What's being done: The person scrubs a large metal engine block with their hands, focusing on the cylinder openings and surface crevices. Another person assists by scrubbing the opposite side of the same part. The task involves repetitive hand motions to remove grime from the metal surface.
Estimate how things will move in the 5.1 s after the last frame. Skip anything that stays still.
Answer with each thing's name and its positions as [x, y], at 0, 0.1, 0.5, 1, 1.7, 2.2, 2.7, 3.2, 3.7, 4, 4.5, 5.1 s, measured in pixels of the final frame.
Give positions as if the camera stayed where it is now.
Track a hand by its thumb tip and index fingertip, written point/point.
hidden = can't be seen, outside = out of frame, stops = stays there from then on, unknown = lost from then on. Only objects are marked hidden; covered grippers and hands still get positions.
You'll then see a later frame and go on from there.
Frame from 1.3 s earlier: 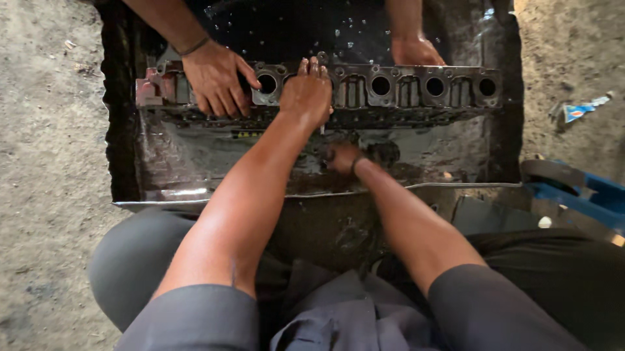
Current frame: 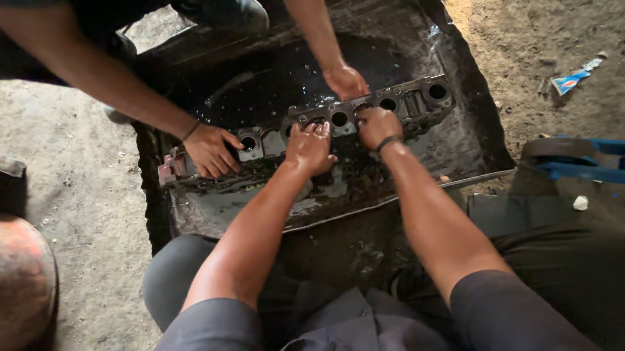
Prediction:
right hand: [362, 122]/[358, 115] [366, 124]/[359, 119] [365, 121]/[360, 114] [365, 120]/[362, 116] [367, 125]/[357, 115] [367, 120]/[362, 109] [367, 120]/[361, 109] [368, 120]/[363, 107] [369, 120]/[364, 112] [368, 117]/[363, 113] [368, 117]/[363, 108] [371, 110]/[365, 103]

